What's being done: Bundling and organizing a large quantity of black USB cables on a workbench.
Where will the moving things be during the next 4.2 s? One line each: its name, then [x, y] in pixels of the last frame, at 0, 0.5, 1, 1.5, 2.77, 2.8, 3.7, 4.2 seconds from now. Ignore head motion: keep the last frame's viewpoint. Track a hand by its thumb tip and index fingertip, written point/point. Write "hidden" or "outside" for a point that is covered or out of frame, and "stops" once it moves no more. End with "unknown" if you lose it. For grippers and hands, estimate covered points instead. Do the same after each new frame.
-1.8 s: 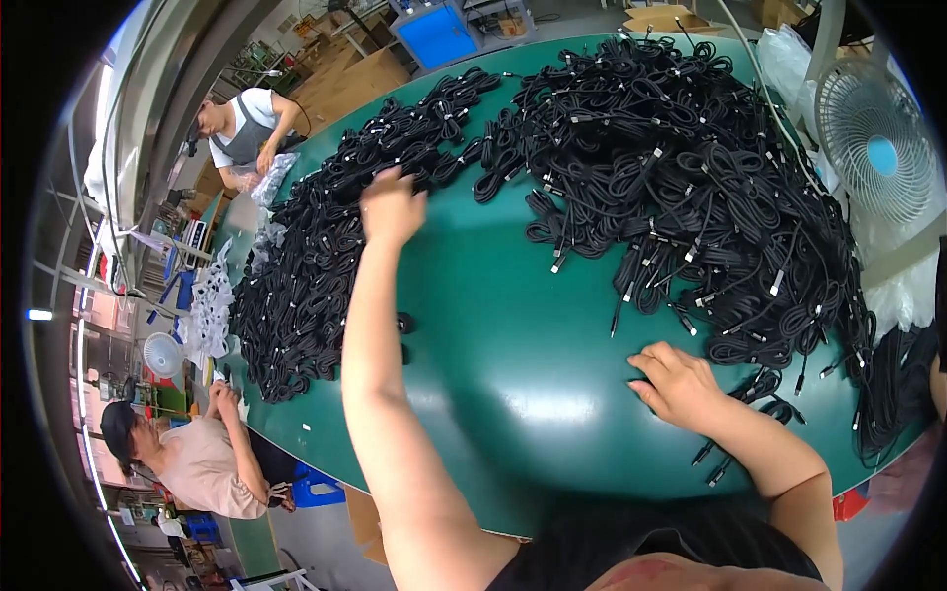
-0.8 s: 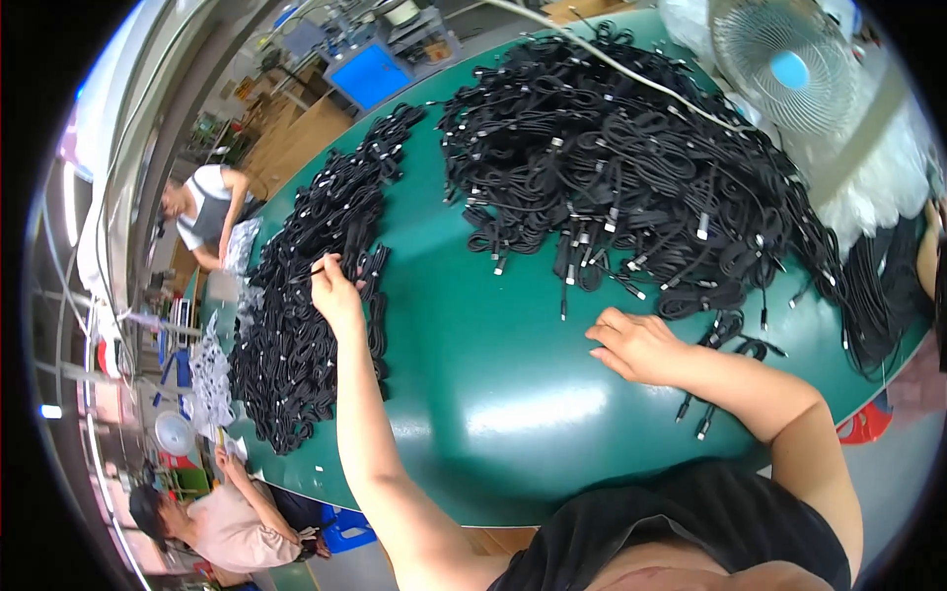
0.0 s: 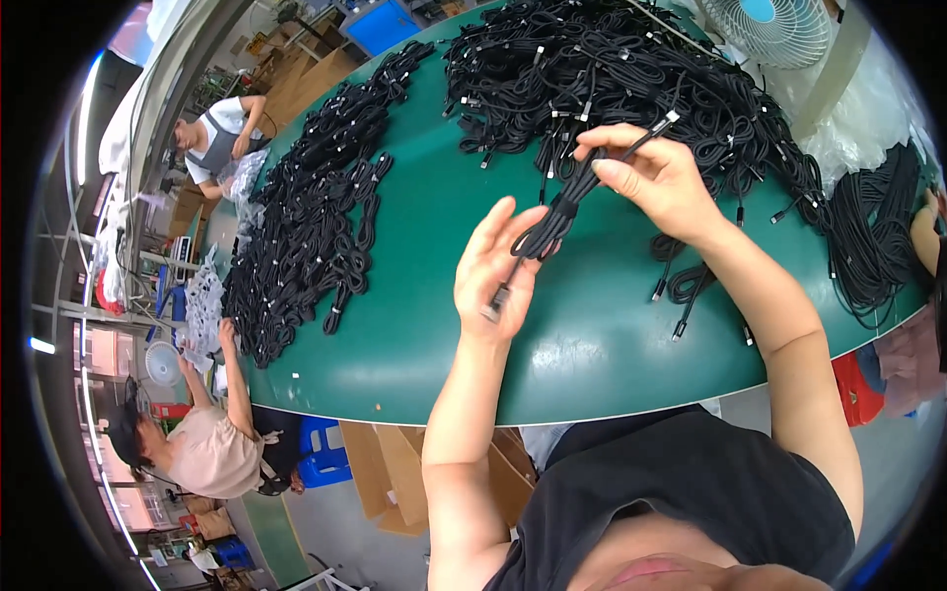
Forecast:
coiled black USB cable: [553, 225] [538, 251] [551, 260] [552, 270] [548, 247] [540, 244] [590, 252] [597, 259]
left hand: [492, 243]/[514, 202] [515, 237]/[553, 224] [528, 242]/[569, 242] [534, 252]/[565, 254] [534, 248]/[553, 230] [529, 247]/[547, 226] [579, 266]/[595, 257] [586, 279]/[589, 253]
right hand: [602, 169]/[581, 144] [568, 209]/[568, 213] [566, 215]/[573, 224] [562, 251]/[560, 251] [568, 264]/[573, 256] [569, 264]/[574, 256] [580, 179]/[583, 202] [584, 178]/[587, 222]

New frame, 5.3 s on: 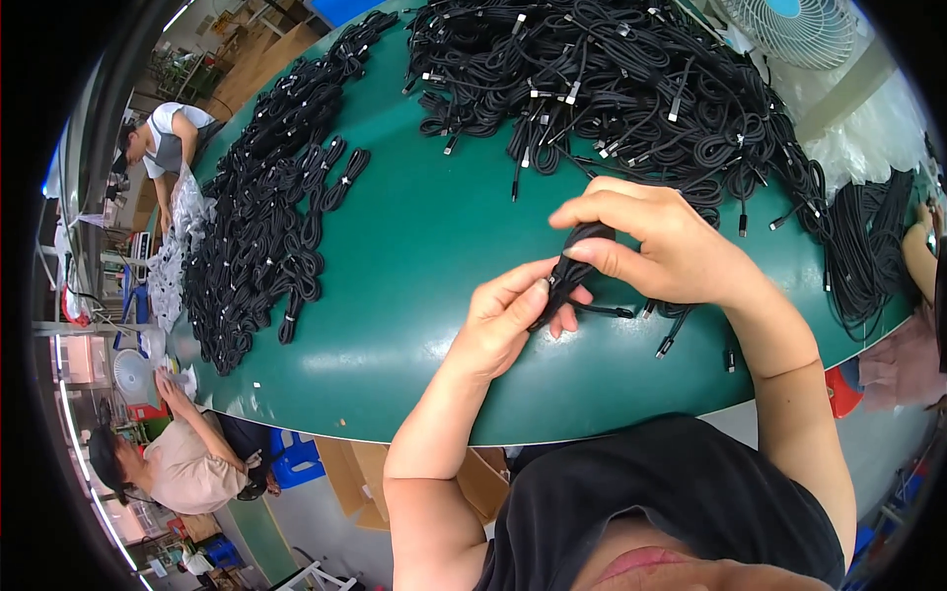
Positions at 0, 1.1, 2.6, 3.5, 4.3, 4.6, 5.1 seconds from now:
coiled black USB cable: [565, 275] [539, 265] [577, 287] [498, 254] [538, 273] [499, 254] [536, 270]
left hand: [536, 288]/[570, 260] [554, 293]/[541, 245] [555, 288]/[589, 264] [478, 250]/[498, 236] [540, 286]/[538, 250] [490, 259]/[497, 228] [532, 278]/[535, 239]
right hand: [582, 263]/[571, 229] [562, 282]/[566, 270] [564, 264]/[582, 238] [549, 239]/[561, 282] [565, 282]/[570, 272] [573, 268]/[571, 253] [568, 281]/[565, 269]

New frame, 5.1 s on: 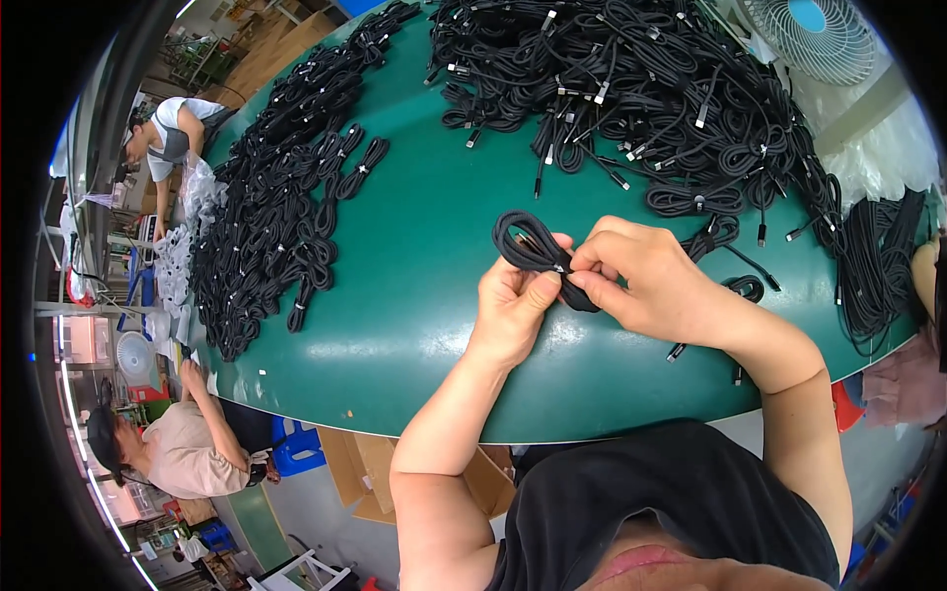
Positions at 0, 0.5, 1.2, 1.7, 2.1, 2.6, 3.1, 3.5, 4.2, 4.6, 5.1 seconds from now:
coiled black USB cable: [556, 267] [571, 287] [609, 268] [457, 227] [362, 208] stops
coiled black USB cable: hidden [571, 148] [571, 148] [571, 148] [571, 148] [583, 181] [504, 237] [519, 246] [567, 262] [570, 260] [575, 261]
left hand: [553, 276]/[556, 237] [546, 261]/[584, 249] [586, 299]/[599, 274] [367, 229]/[406, 204] [505, 238]/[516, 229] [519, 230]/[546, 236] [492, 238]/[523, 204] [533, 268]/[534, 217] [551, 287]/[559, 248] [552, 279]/[567, 244] [555, 278]/[572, 241]
right hand: [589, 281]/[587, 269] [580, 236]/[561, 214] [607, 177]/[616, 221] [600, 192]/[596, 155] [584, 215]/[581, 183] [606, 247]/[575, 208] [583, 289]/[573, 263] [582, 296]/[589, 287] [578, 289]/[591, 282] [578, 294]/[591, 286] [583, 289]/[588, 281]

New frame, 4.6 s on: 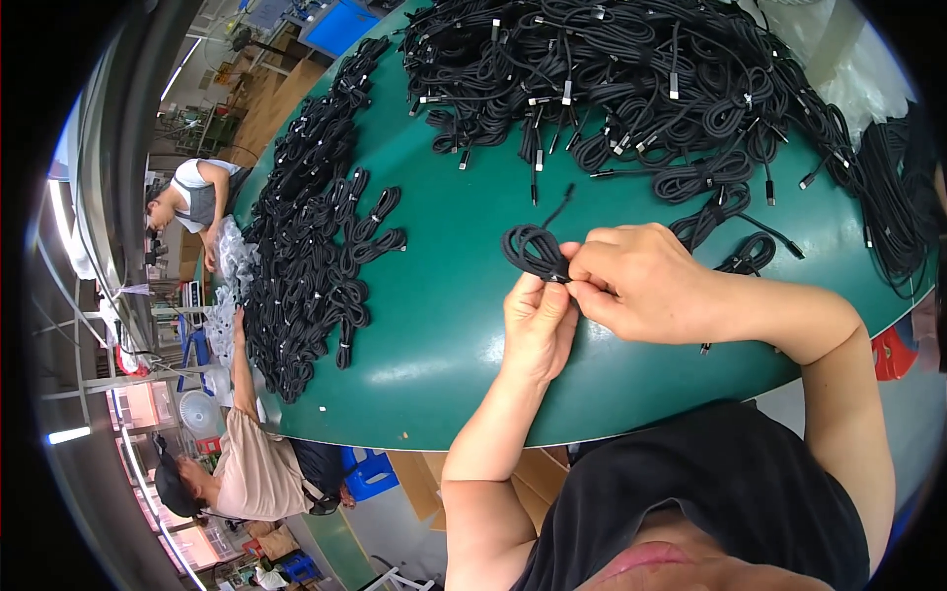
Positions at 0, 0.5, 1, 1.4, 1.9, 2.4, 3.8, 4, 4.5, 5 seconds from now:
coiled black USB cable: [553, 270] [561, 268] [589, 267] [536, 245] [523, 266] [532, 261] [577, 264] [583, 267] [579, 277] [606, 274]
left hand: [556, 285]/[569, 246] [560, 283]/[576, 240] [559, 269]/[581, 241] [490, 270]/[504, 230] [516, 285]/[517, 247] [533, 271]/[535, 247] [577, 282]/[579, 250] [584, 287]/[578, 243] [547, 267]/[589, 256] [595, 289]/[619, 260]
right hand: [583, 295]/[598, 284] [592, 287]/[595, 279] [577, 208]/[598, 214] [566, 279]/[555, 233] [590, 274]/[593, 254] [593, 275]/[607, 262] [600, 243]/[581, 221] [597, 229]/[580, 207] [576, 194]/[552, 214] [580, 192]/[592, 239]

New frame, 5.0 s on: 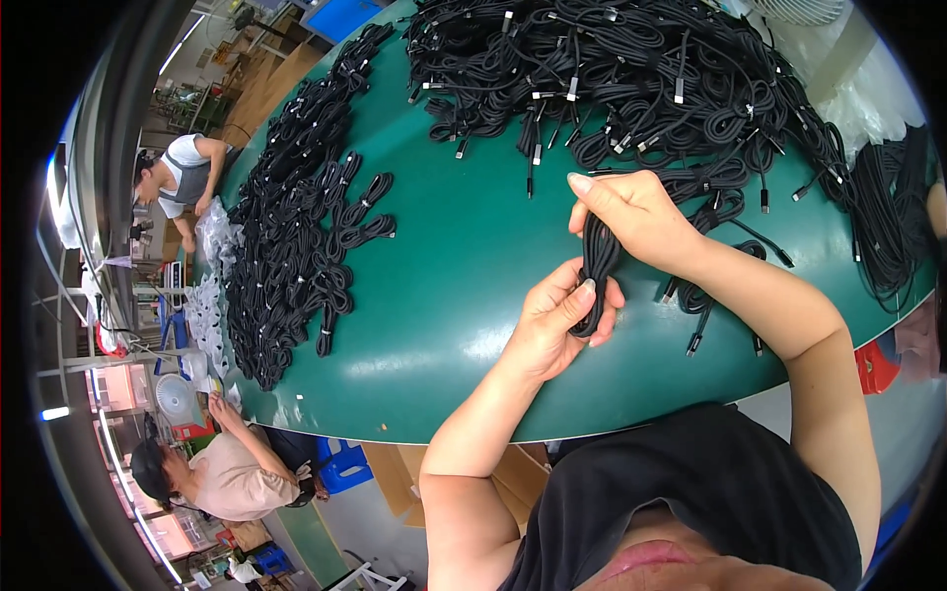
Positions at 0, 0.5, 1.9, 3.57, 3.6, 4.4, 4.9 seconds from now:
coiled black USB cable: [596, 270] [600, 281] [586, 263] [366, 263] stops
coiled black USB cable: hidden hidden hidden hidden hidden [505, 151] [515, 220]
left hand: [586, 284]/[610, 258] [605, 299]/[613, 263] [564, 266]/[603, 252] [463, 227]/[485, 214] [469, 227]/[488, 214] [501, 220]/[518, 211] [511, 223]/[518, 218]
right hand: [576, 187]/[584, 235] [571, 187]/[543, 181] [577, 190]/[576, 210] [573, 224]/[569, 203] [573, 225]/[570, 203] [558, 150]/[521, 127] [553, 282]/[532, 252]

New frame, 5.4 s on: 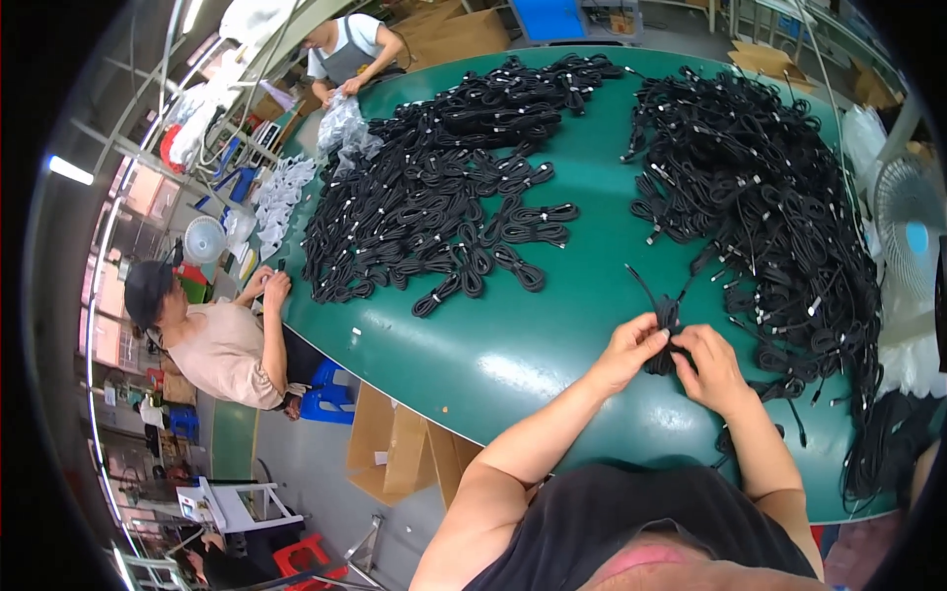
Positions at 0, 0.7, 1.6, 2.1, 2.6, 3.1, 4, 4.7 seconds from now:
coiled black USB cable: [664, 335] [661, 325] [683, 344] [692, 333] [688, 307] [680, 317] [688, 320] [702, 342]
left hand: [665, 336]/[675, 323] [655, 329]/[663, 315] [668, 330]/[686, 338] [650, 317]/[663, 311] [674, 294]/[691, 288] [679, 324]/[685, 305] [683, 324]/[695, 310] [691, 334]/[705, 342]
right hand: [678, 360]/[681, 343] [688, 359]/[696, 352] [713, 340]/[722, 305] [721, 331]/[718, 321] [705, 367]/[726, 350] [696, 355]/[705, 355] [700, 351]/[709, 352] [727, 327]/[734, 281]

